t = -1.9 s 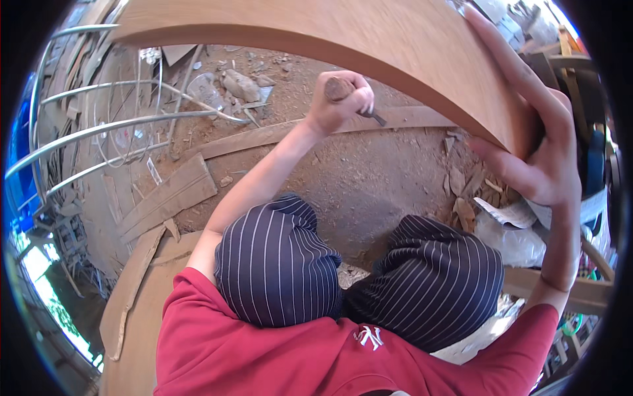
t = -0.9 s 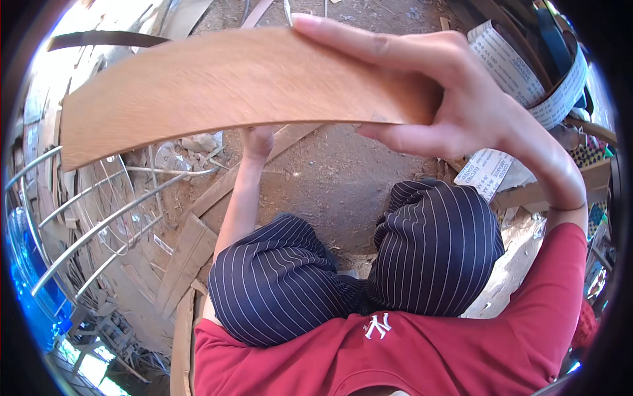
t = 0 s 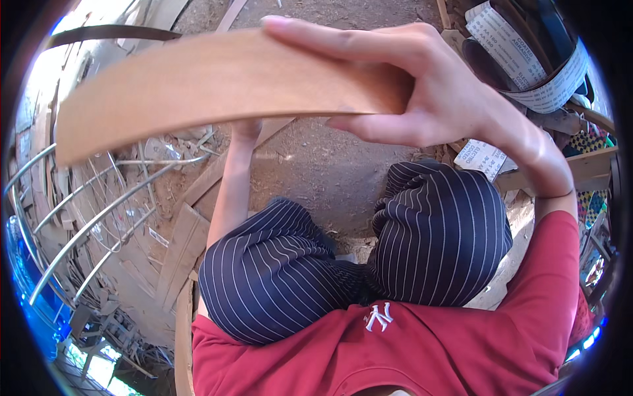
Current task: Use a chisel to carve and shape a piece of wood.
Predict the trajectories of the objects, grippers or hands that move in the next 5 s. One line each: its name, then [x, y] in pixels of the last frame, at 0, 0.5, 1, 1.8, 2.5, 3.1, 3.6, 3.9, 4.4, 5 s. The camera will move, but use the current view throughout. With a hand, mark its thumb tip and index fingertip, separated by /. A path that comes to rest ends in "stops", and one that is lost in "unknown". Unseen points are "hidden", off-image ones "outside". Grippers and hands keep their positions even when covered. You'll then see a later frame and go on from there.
curved light wooden plank: [267, 74] [392, 41] [388, 57] [395, 70] [399, 75] [399, 75] [399, 75] [377, 50] [359, 180] [378, 189]
wooden-handled chisel: hidden [260, 91] [265, 96] [303, 127] [301, 130] [302, 128] [304, 125] [292, 131] [308, 133] [315, 132]
left hand: [267, 91]/[262, 96] [222, 71]/[226, 78] [249, 90]/[240, 76] [322, 141]/[309, 123] [321, 149]/[302, 129] [320, 144]/[303, 125] [321, 140]/[303, 121] [318, 119]/[312, 111] [330, 121]/[322, 116] [338, 122]/[326, 111]
right hand: [359, 112]/[278, 54] [404, 84]/[415, 37] [398, 91]/[414, 56] [394, 93]/[409, 60] [397, 95]/[412, 57] [398, 94]/[412, 57] [398, 95]/[412, 57] [400, 90]/[410, 51] [456, 143]/[400, 110] [456, 131]/[407, 94]

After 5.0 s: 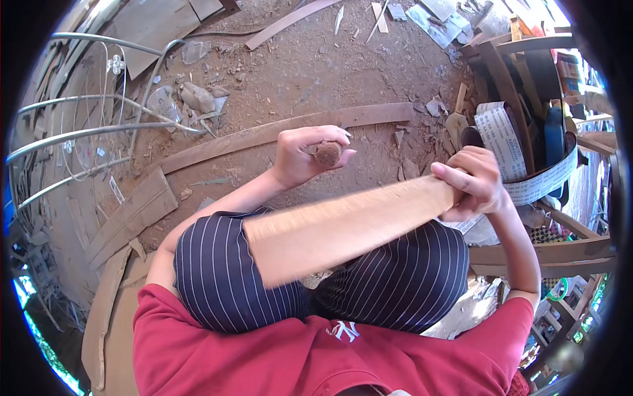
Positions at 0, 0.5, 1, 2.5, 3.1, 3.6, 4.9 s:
curved light wooden plank: [366, 220] [372, 204] [387, 158] [373, 164] [412, 116] [405, 127] [398, 129]
wooden-handled chisel: [328, 153] [327, 155] hidden hidden [297, 116] [306, 123] [305, 101]
left hand: [351, 153]/[346, 140] [346, 156]/[342, 142] [353, 162]/[355, 141] [349, 150]/[350, 128] [307, 123]/[310, 117] [315, 130]/[316, 129] [292, 84]/[297, 72]
right hand: [442, 195]/[421, 153] [446, 205]/[433, 154] [440, 180]/[418, 133] [436, 196]/[423, 138] [410, 156]/[435, 126] [398, 156]/[424, 130] [393, 156]/[416, 129]

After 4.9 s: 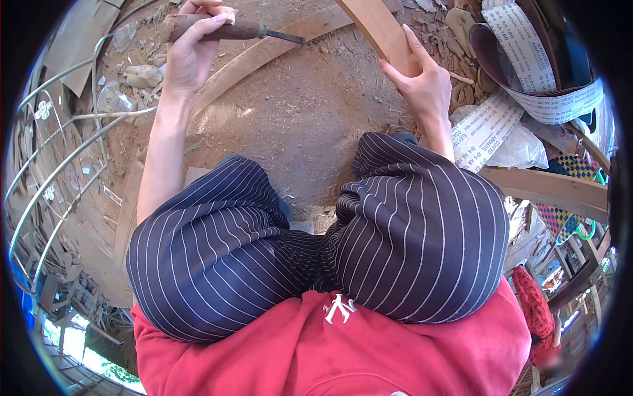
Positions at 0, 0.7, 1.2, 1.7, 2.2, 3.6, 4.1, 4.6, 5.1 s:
curved light wooden plank: [381, 30] [372, 20] outside outside outside [272, 11] outside outside [275, 30]
wooden-handled chisel: [237, 30] [240, 26] [228, 28] hidden hidden hidden hidden [257, 26] [242, 25]
left hand: [212, 19]/[214, 3] [226, 19]/[218, 19] [245, 24]/[236, 22] [249, 15]/[245, 13] [233, 12]/[240, 6] [230, 17]/outside [230, 12]/outside [246, 5]/outside [250, 21]/[245, 12]
right hand: [382, 64]/[406, 27] [381, 62]/[406, 25] [388, 29]/outside [364, 22]/outside [354, 33]/outside [359, 48]/outside [365, 51]/outside [380, 53]/outside [378, 72]/[330, 1]

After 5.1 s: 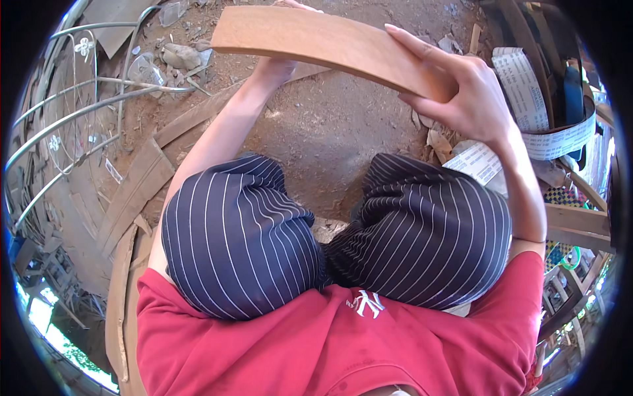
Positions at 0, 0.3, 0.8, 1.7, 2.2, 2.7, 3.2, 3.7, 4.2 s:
curved light wooden plank: [346, 45] [504, 44] [429, 55] [436, 58] [439, 60] [444, 59] [347, 29] [357, 48] [355, 7]
wooden-handled chisel: [305, 33] [298, 30] [299, 36] [313, 45] [316, 47] [322, 42] [319, 43] [317, 44] [315, 45]
left hand: [317, 32]/[312, 23] [284, 6]/[277, 10] [285, 11]/[272, 15] [321, 33]/[303, 31] [328, 39]/[311, 36] [333, 34]/[317, 30] [343, 48]/[333, 37] [340, 36]/[328, 32] [336, 35]/[335, 20]
right hand: [415, 96]/[395, 35] [468, 58]/[490, 13] [424, 88]/[452, 52] [425, 84]/[454, 53] [428, 84]/[456, 54] [432, 82]/[460, 51] [437, 104]/[430, 14] [432, 110]/[414, 26] [422, 103]/[418, 14]

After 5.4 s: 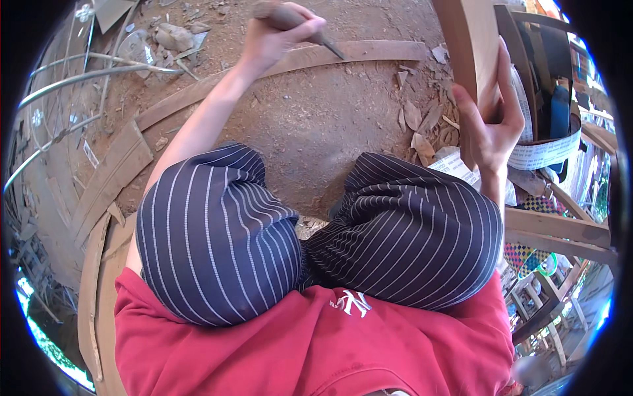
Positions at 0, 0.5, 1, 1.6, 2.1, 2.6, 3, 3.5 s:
curved light wooden plank: [473, 49] [458, 68] [444, 66] [438, 66] [344, 101] [365, 83] [379, 28] [381, 75]
wooden-handled chisel: [300, 27] [298, 31] [307, 45] [313, 70] [303, 68] [293, 66] [285, 65] hidden
left hand: [317, 29]/[314, 25] [300, 23]/[303, 21] [326, 44]/[326, 40] [342, 66]/[338, 59] [347, 66]/[344, 65] [345, 74]/[342, 61] [336, 60]/[327, 51] [321, 67]/[322, 45]
right hand: [453, 89]/[494, 44] [435, 92]/[477, 75] [422, 91]/[466, 70] [417, 91]/[457, 68] [427, 135]/[430, 78] [462, 147]/[455, 74] [475, 144]/[495, 67] [433, 120]/[431, 59]

